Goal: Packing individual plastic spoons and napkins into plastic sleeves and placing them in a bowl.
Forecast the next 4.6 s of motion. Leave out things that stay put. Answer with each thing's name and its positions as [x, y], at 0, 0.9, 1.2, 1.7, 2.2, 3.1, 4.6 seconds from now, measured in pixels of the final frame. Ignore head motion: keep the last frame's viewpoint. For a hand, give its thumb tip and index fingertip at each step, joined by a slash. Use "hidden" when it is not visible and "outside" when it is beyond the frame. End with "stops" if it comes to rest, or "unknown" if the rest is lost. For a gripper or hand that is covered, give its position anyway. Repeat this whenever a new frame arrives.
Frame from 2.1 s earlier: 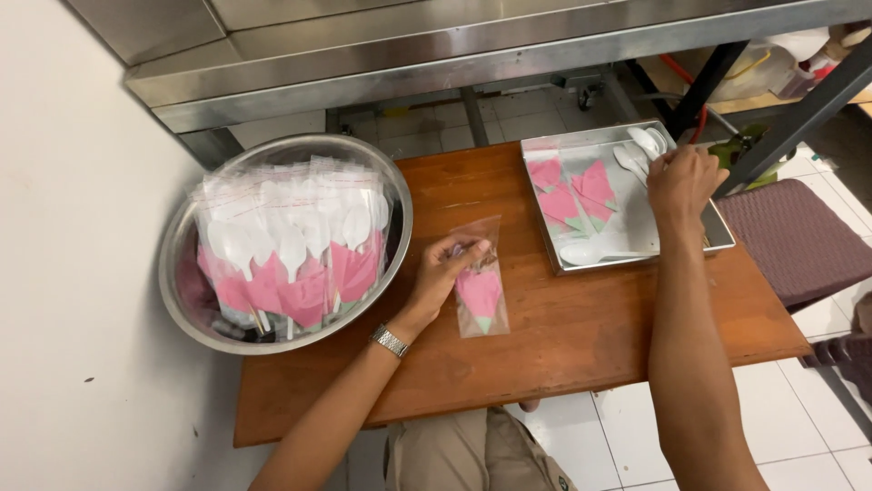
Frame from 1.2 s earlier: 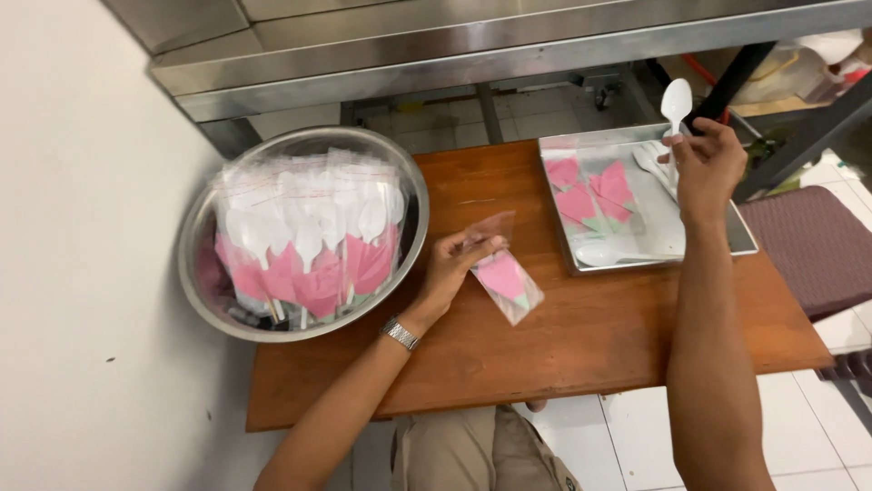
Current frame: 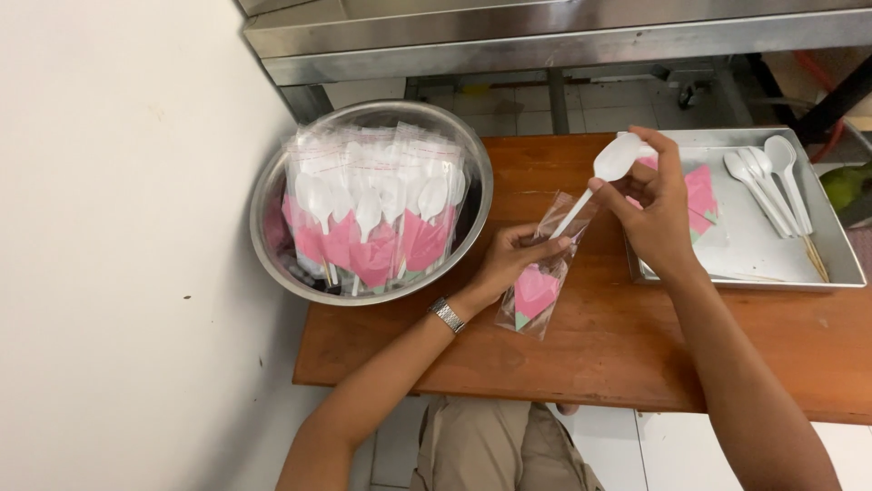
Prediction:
white plastic spoon: [591, 192] [556, 226] [559, 235] [548, 254] [538, 272] [537, 273] [527, 262]
left hand: [573, 243]/[571, 235] [569, 241]/[570, 234] [572, 244]/[573, 240] [569, 244]/[571, 242] [572, 247]/[563, 241] [563, 248]/[568, 245] [563, 244]/[552, 222]
right hand: [594, 185]/[632, 130] [569, 207]/[576, 173] [568, 210]/[578, 187] [565, 209]/[569, 202] [579, 196]/[573, 196] [830, 229]/[822, 238] [571, 180]/[580, 152]

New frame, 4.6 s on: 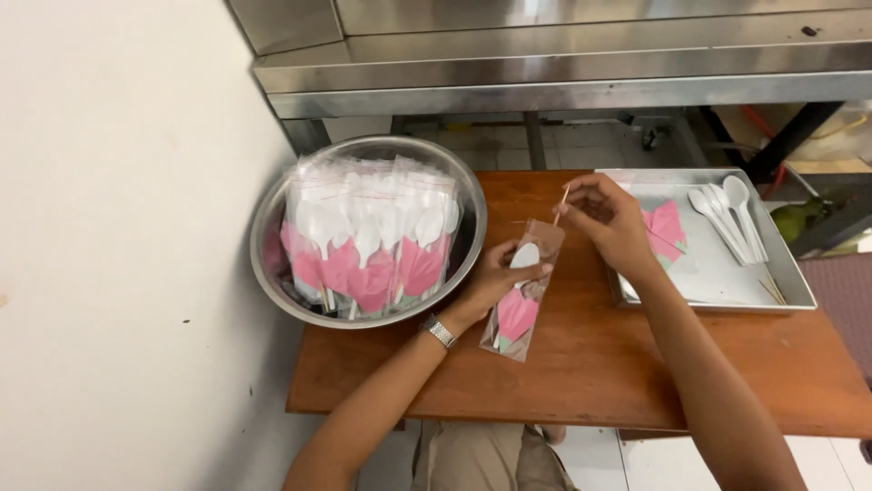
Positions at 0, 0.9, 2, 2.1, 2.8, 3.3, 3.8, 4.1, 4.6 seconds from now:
clear sleeve with pink napkin: [520, 299] [524, 307] [525, 294] [525, 267] [531, 300] [547, 289] [525, 301] [319, 217] [359, 258]
white plastic spoon: [518, 286] [526, 291] [523, 285] [519, 268] [524, 289] [538, 278] [523, 276] [310, 193] hidden
wooden toothpick: [561, 205] [543, 250] hidden hidden hidden hidden hidden hidden hidden
left hand: [552, 269]/[540, 249] [559, 278]/[548, 264] [537, 261]/[531, 256] [531, 269]/[527, 257] [543, 262]/[536, 248] [550, 252]/[541, 237] [529, 279]/[540, 235] [332, 180]/[307, 179] [412, 230]/[406, 174]
right hand: [558, 211]/[565, 185] [542, 243]/[542, 238] [565, 232]/[527, 254] [530, 283]/[482, 293] [570, 242]/[550, 261] [553, 237]/[561, 195] [634, 199]/[616, 189] [609, 212]/[599, 196] [668, 181]/[655, 174]

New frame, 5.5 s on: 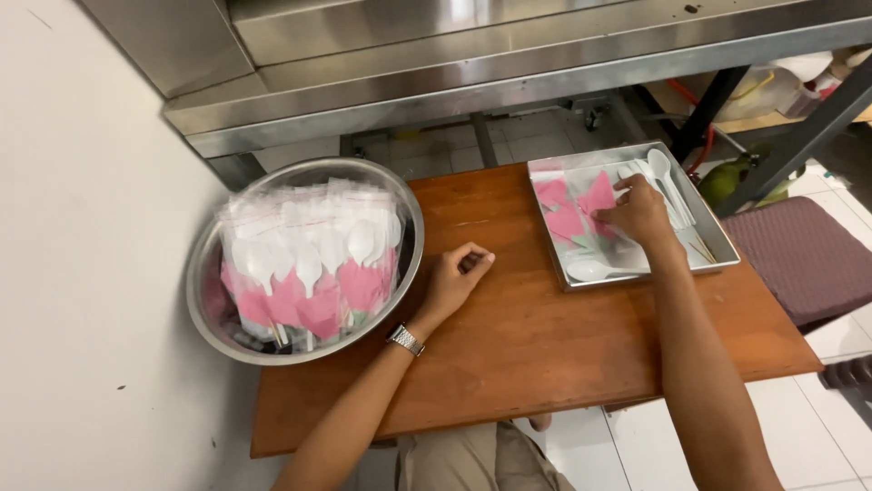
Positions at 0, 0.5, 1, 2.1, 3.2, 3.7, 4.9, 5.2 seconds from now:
clear sleeve with pink napkin: hidden [567, 219] [565, 188] [489, 279] [487, 280] [489, 280] [493, 298] [494, 298]
white plastic spoon: hidden hidden hidden hidden [660, 191] [596, 153] [509, 236] [509, 243]
left hand: [492, 260]/[492, 260] [495, 257]/[495, 259] [496, 251]/[497, 247] [483, 247]/[488, 245] [488, 249]/[484, 248] [499, 248]/[492, 236] [509, 265]/[503, 253] [511, 265]/[507, 252]
right hand: [595, 216]/[620, 191] [561, 225]/[583, 193] [566, 190]/[574, 173] [666, 191]/[668, 186] [686, 196]/[674, 206] [589, 166]/[615, 135] [517, 215]/[522, 182] [514, 217]/[523, 193]

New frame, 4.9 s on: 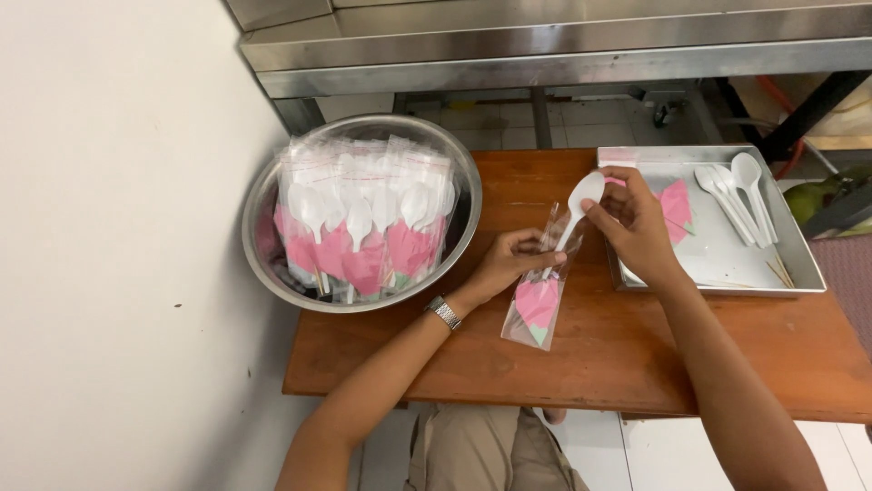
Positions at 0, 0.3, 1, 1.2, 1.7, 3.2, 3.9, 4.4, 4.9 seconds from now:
clear sleeve with pink napkin: [540, 291] [540, 291] [540, 289] [540, 289] [540, 289] [532, 282] [543, 277] [540, 272] [548, 273]
white plastic spoon: [568, 229] [567, 236] [560, 247] [560, 253] [563, 257] [539, 278] [548, 272] stops
left hand: [564, 259]/[558, 245] [566, 260]/[562, 245] [563, 260]/[560, 246] [559, 255]/[559, 242] [561, 252]/[561, 241] [557, 246]/[556, 238] [555, 247]/[558, 227] [552, 244]/[552, 224] [546, 246]/[550, 229]
right hand: [582, 207]/[594, 173] [577, 209]/[593, 185] [574, 220]/[579, 194] [572, 215]/[574, 196] [571, 219]/[569, 201] [562, 221]/[573, 228] [564, 226]/[570, 219] [563, 223]/[567, 214] [561, 228]/[561, 214]

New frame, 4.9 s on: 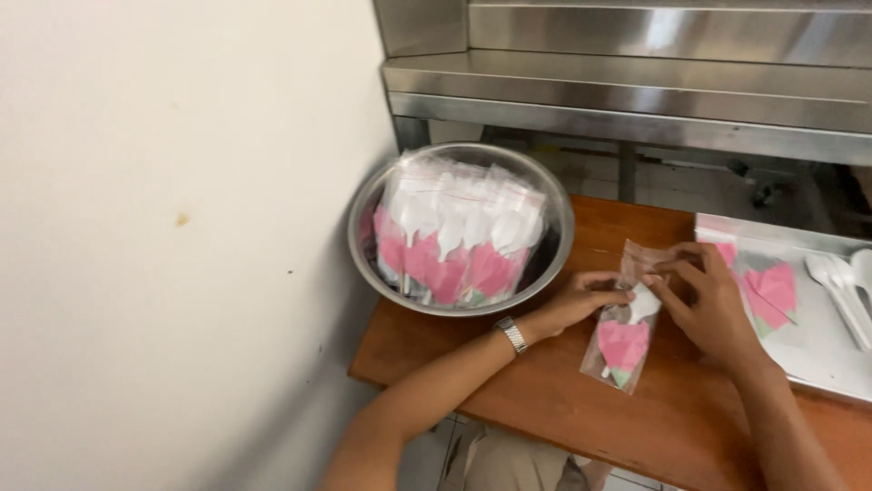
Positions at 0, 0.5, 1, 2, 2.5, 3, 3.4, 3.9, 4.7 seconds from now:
clear sleeve with pink napkin: [628, 326] [626, 318] [620, 315] [628, 311] [639, 306] [636, 306] [631, 310] [635, 291] [409, 228]
white plastic spoon: [631, 325] [629, 316] [628, 311] [636, 308] [646, 304] [643, 302] [638, 306] [640, 292] [416, 199]
left hand: [632, 299]/[636, 284] [629, 291]/[632, 282] [624, 286]/[622, 273] [630, 285]/[631, 271] [641, 294]/[639, 281] [636, 291]/[630, 278] [633, 293]/[633, 280] [633, 286]/[644, 255] [418, 188]/[410, 149]
right hand: [652, 284]/[654, 270] [650, 280]/[672, 237] [644, 281]/[664, 236] [646, 281]/[652, 246] [654, 276]/[662, 241] [653, 276]/[667, 236] [670, 270]/[683, 226] [728, 264]/[718, 227] [702, 252]/[702, 224]

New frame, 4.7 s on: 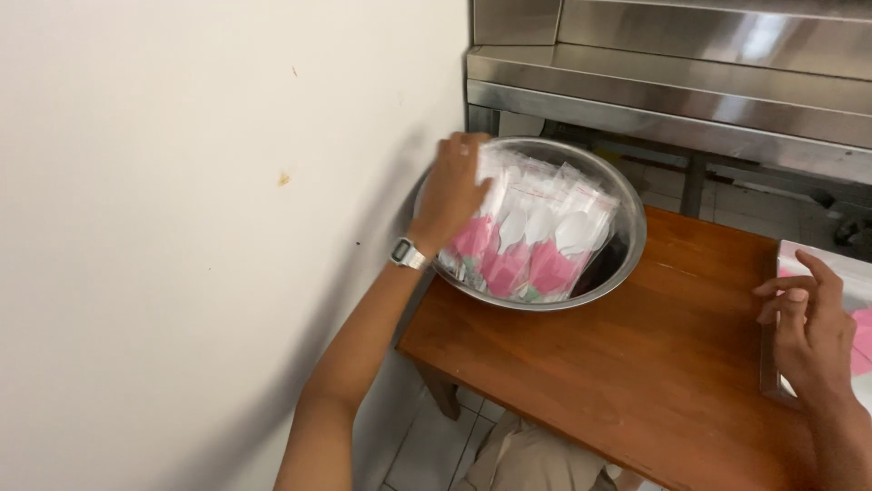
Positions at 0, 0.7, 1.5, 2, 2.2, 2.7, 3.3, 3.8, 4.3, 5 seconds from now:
clear sleeve with pink napkin: [829, 291] [829, 291] [829, 291] [829, 291] [829, 291] [836, 297] [858, 300] [753, 323] [745, 344] [735, 349]
left hand: [490, 180]/[488, 140] [577, 238]/[561, 239] [688, 380]/[667, 365] [698, 339]/[686, 344] [691, 330]/[681, 337] [690, 322]/[683, 331] [687, 321]/[684, 331] [688, 300]/[680, 295] [700, 327]/[696, 326] [698, 331]/[696, 314]
right hand: [794, 285]/[797, 255] [782, 296]/[783, 262] outside [832, 344]/outside [819, 315]/[850, 320] [801, 332]/[839, 322] [838, 326]/[842, 312] [709, 333]/[706, 319] outside outside

